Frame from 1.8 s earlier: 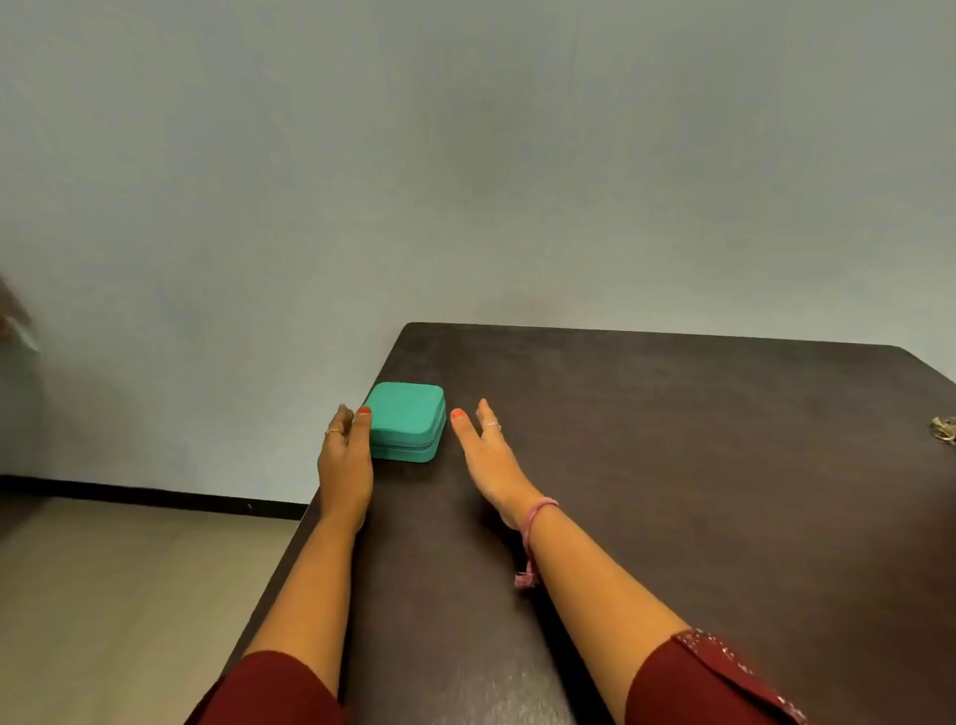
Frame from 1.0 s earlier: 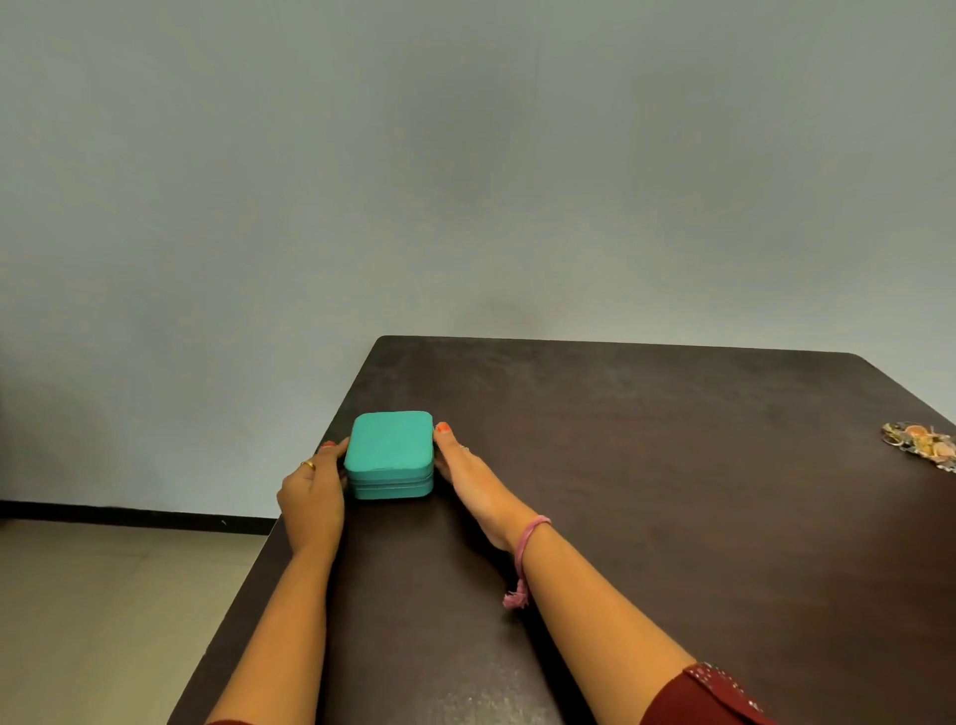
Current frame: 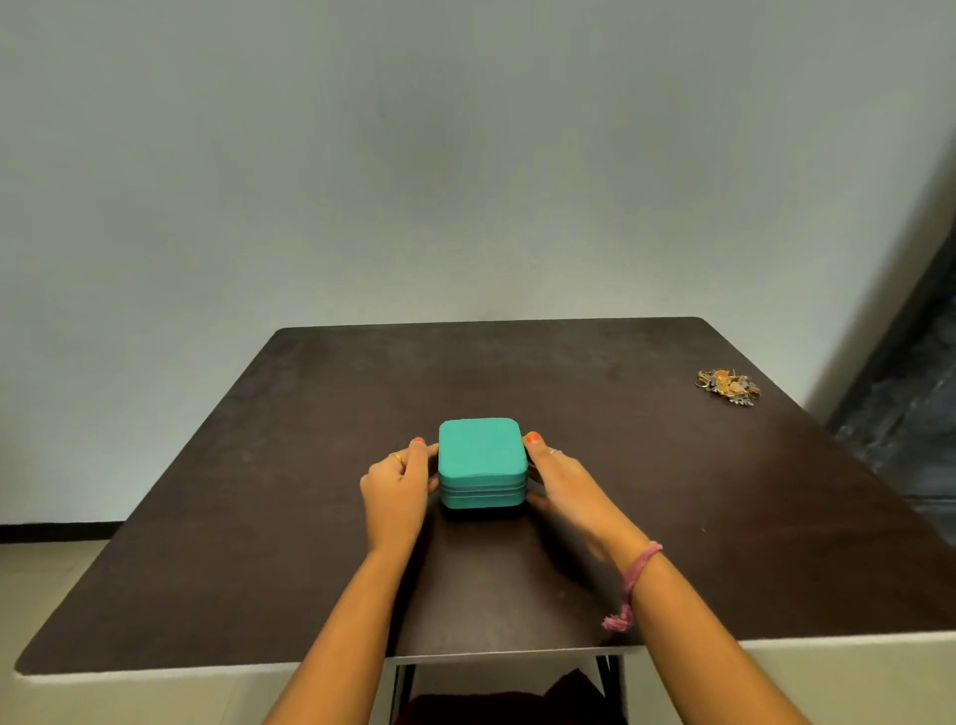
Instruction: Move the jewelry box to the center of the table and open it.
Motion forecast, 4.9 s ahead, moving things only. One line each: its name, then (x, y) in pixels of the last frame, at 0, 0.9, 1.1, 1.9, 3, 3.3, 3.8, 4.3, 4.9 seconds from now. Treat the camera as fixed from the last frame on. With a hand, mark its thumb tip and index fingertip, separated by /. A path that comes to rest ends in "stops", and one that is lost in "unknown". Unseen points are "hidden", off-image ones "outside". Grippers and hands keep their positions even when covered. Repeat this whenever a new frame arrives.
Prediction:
teal jewelry box: (482, 462) (513, 503) stops
left hand: (419, 444)/(443, 474) (523, 521)/(470, 462) (534, 552)/(479, 450) (532, 550)/(483, 452) (531, 548)/(481, 451) (524, 565)/(469, 452) (536, 555)/(462, 454) (529, 552)/(505, 550) (444, 518)/(440, 530)
right hand: (526, 435)/(501, 443) (557, 465)/(542, 441) (546, 470)/(518, 458) (536, 463)/(517, 463) (550, 559)/(541, 546) (522, 573)/(506, 554) (530, 484)/(538, 444) (525, 490)/(532, 448) (524, 491)/(531, 448)

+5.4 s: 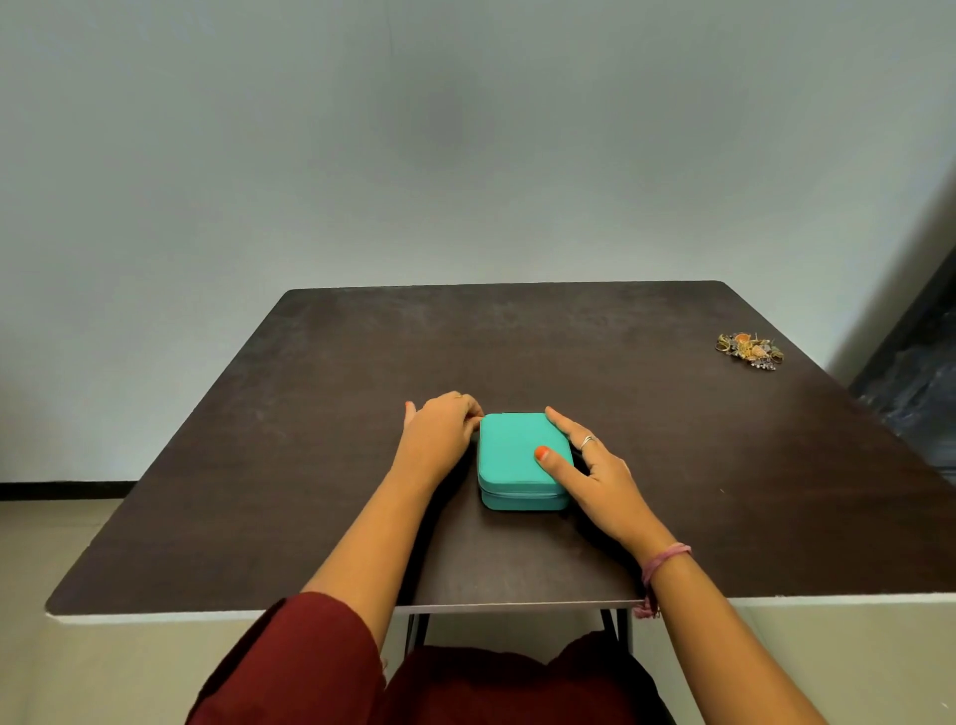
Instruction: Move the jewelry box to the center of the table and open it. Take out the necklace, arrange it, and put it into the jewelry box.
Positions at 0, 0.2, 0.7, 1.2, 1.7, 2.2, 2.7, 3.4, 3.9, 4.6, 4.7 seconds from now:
teal jewelry box: (524, 459) (525, 460) (524, 461) (522, 442) (505, 439) (496, 438) (494, 441) (496, 444) (504, 447) stops
gold necklace with ring pendant: hidden hidden hidden hidden (518, 395) (508, 388) (505, 390) (529, 390) (559, 382) (599, 353) (588, 348)
left hand: (471, 410)/(477, 416) (479, 414)/(488, 403) (466, 451)/(454, 410) (483, 471)/(490, 420) (477, 430)/(470, 392) (468, 433)/(457, 393) (464, 437)/(459, 397) (467, 434)/(461, 397) (456, 421)/(454, 398) (544, 330)/(558, 318) (562, 323)/(579, 316)
right hand: (540, 447)/(546, 404) (538, 446)/(546, 402) (543, 507)/(549, 411) (562, 352)/(525, 392) (559, 364)/(545, 401) (516, 381)/(519, 378) (515, 379)/(521, 384) (538, 326)/(537, 328) (570, 294)/(568, 306) (627, 215)/(636, 219) (634, 211)/(644, 214)

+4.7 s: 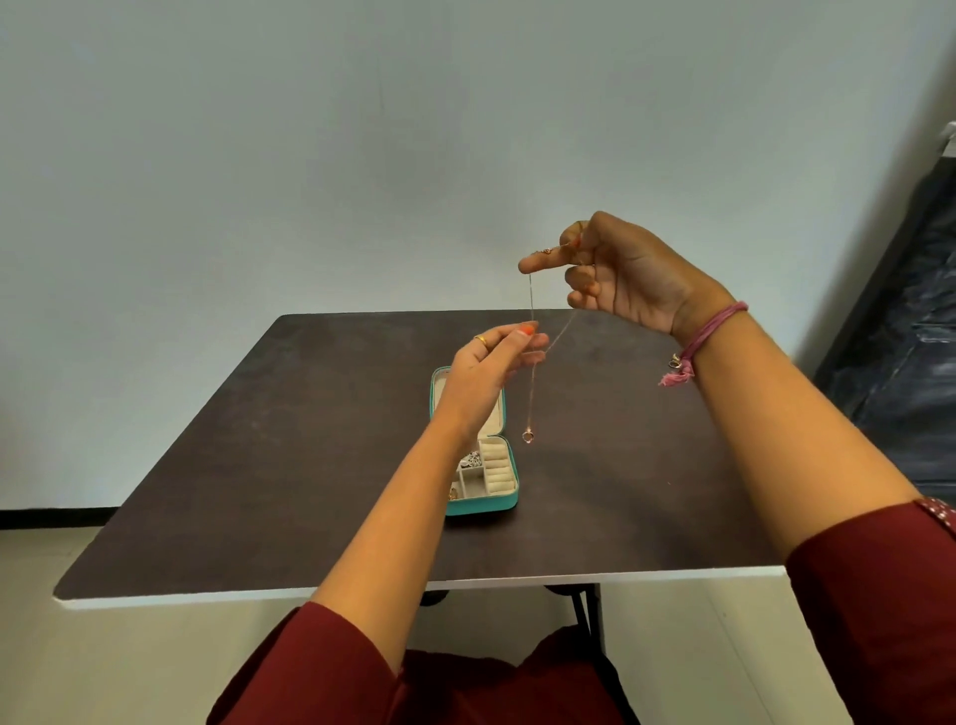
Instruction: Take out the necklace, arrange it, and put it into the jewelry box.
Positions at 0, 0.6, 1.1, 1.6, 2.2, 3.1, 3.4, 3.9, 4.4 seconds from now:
gold necklace with ring pendant: (538, 347) (554, 315) (567, 341) (595, 387) (574, 436) (547, 464) (546, 465) stops
silver necklace with oval pendant: (472, 459) (472, 459) (472, 459) (472, 459) (472, 459) (472, 459) (472, 459) (472, 459) (468, 437)
left hand: (521, 332)/(537, 327) (526, 376)/(537, 374) (537, 428)/(545, 423) (567, 478)/(559, 473) (558, 521)/(551, 516) (554, 521)/(557, 529) (555, 522)/(555, 529) (454, 456)/(454, 450) (439, 469)/(433, 459)
right hand: (571, 242)/(577, 244) (606, 222)/(609, 221) (608, 221)/(619, 223) (599, 283)/(587, 275) (579, 357)/(574, 347) (527, 407)/(524, 405) (528, 406)/(525, 406) (510, 368)/(505, 371) (461, 458)/(462, 459)

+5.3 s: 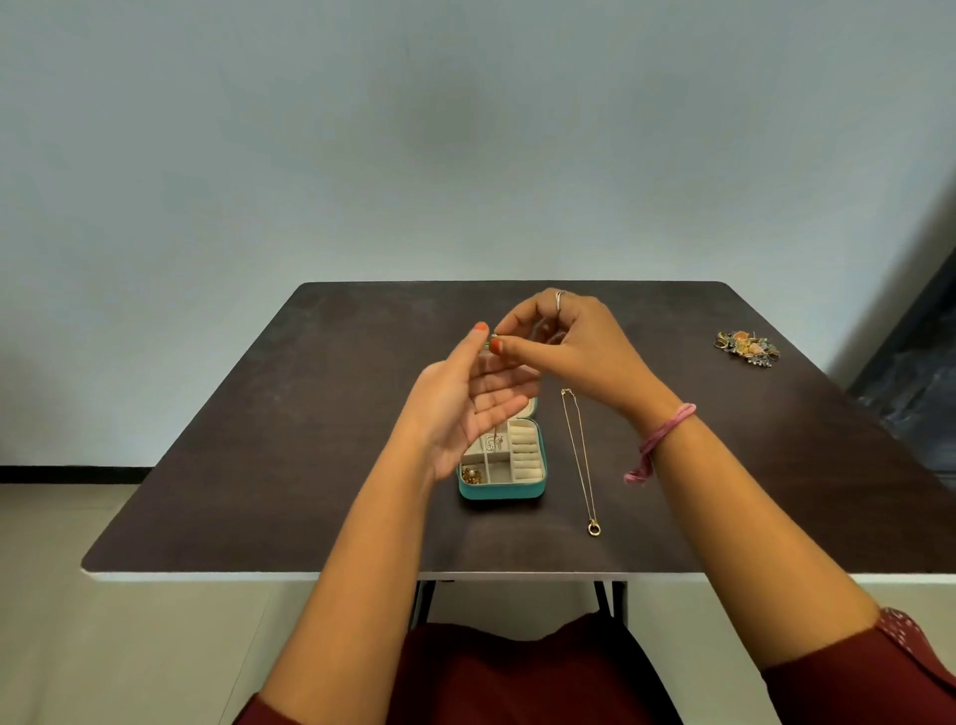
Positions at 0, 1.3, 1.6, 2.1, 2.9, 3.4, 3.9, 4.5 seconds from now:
silver necklace with oval pendant: (493, 366) (526, 359) (543, 363) (575, 367) (594, 363) (643, 397) (633, 418) (617, 425)
left hand: (490, 327)/(524, 359) (499, 403)/(517, 399) (500, 434)/(521, 436) (476, 468)/(493, 468) (537, 490)/(549, 487) (635, 541)/(621, 529) (657, 521)/(647, 517) (649, 511)/(644, 527)
right hand: (496, 341)/(499, 333) (554, 285)/(539, 283) (577, 249)/(560, 246) (630, 229)/(608, 227) (650, 238)/(638, 222) (654, 269)/(645, 260) (611, 321)/(603, 317) (589, 349)/(582, 347)

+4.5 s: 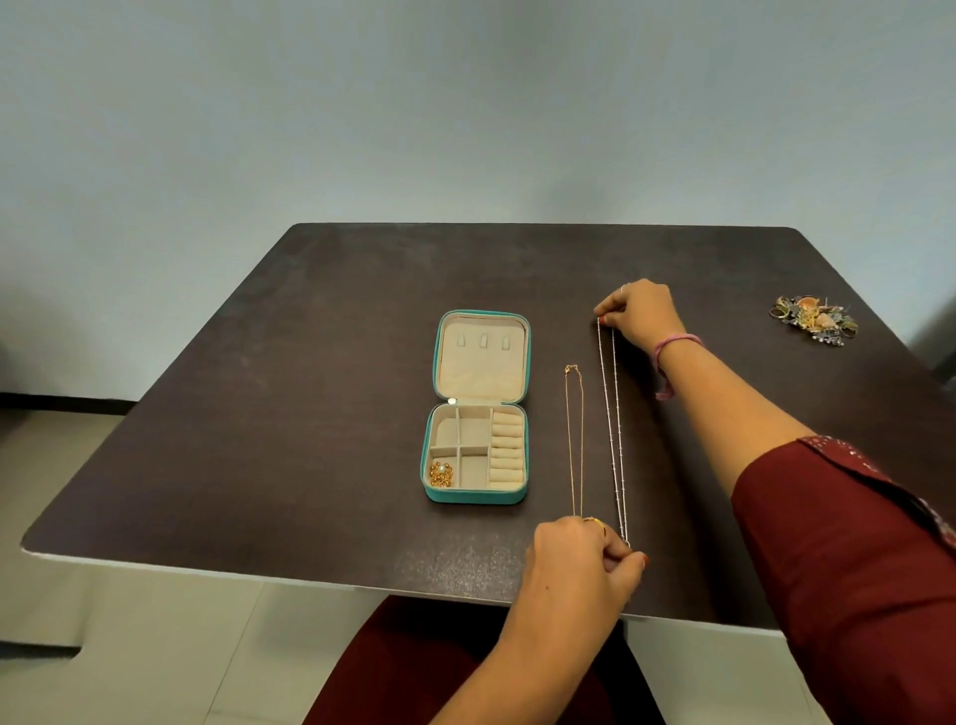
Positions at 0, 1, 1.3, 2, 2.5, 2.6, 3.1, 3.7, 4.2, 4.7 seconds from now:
gold beaded necklace with pearl: (441, 474) (441, 474) (441, 474) (435, 474) (431, 475) (432, 473) (429, 450) (430, 448) (464, 397) (465, 313)
left hand: (646, 540)/(639, 554) (452, 457)/(457, 455) (395, 448)/(396, 426) (415, 456)/(422, 433) (413, 459)/(422, 436) (412, 457)/(420, 436) (396, 437)/(396, 410) (456, 355)/(466, 317) (436, 270)/(439, 254) (333, 267)/(317, 263)
right hand: (607, 316)/(598, 312) (560, 328)/(537, 320) (457, 430)/(451, 427) (428, 456)/(454, 458) (428, 461)/(443, 466) (433, 450)/(442, 456) (436, 376)/(443, 407) (463, 336)/(451, 353) (487, 301)/(465, 339) (622, 300)/(608, 281)

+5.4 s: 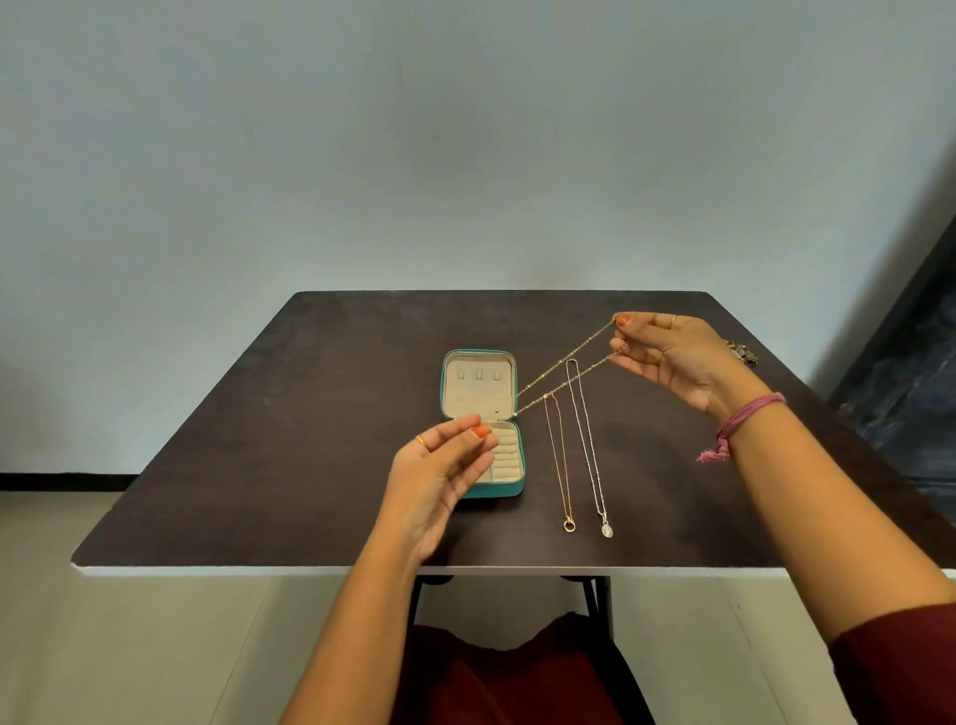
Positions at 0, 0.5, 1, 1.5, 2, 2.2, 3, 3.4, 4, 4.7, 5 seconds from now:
gold necklace with ring pendant: (559, 460) (559, 460) (559, 460) (559, 460) (559, 460) (559, 460) (559, 460) (560, 459) (561, 444) (577, 318) (540, 322)
gold beaded necklace with pearl: (560, 377) (616, 395) (662, 432) (657, 453) (654, 451) (654, 452) (644, 462) stops
left hand: (478, 435)/(482, 420) (574, 483)/(566, 460) (649, 508)/(644, 512) (663, 515)/(648, 516) (662, 511)/(650, 512) (658, 516)/(649, 512) (503, 412)/(509, 417) (480, 409)/(485, 413) (491, 363)/(495, 366) (528, 230)/(553, 260) (499, 191)/(519, 203)
right hand: (621, 324)/(613, 321) (642, 314)/(633, 308) (637, 352)/(634, 349) (625, 395)/(621, 395) (620, 402)/(615, 395) (620, 402)/(615, 397) (554, 385)/(549, 386) (544, 381)/(545, 382) (555, 362)/(550, 369) (552, 227)/(545, 241) (528, 222)/(513, 226)

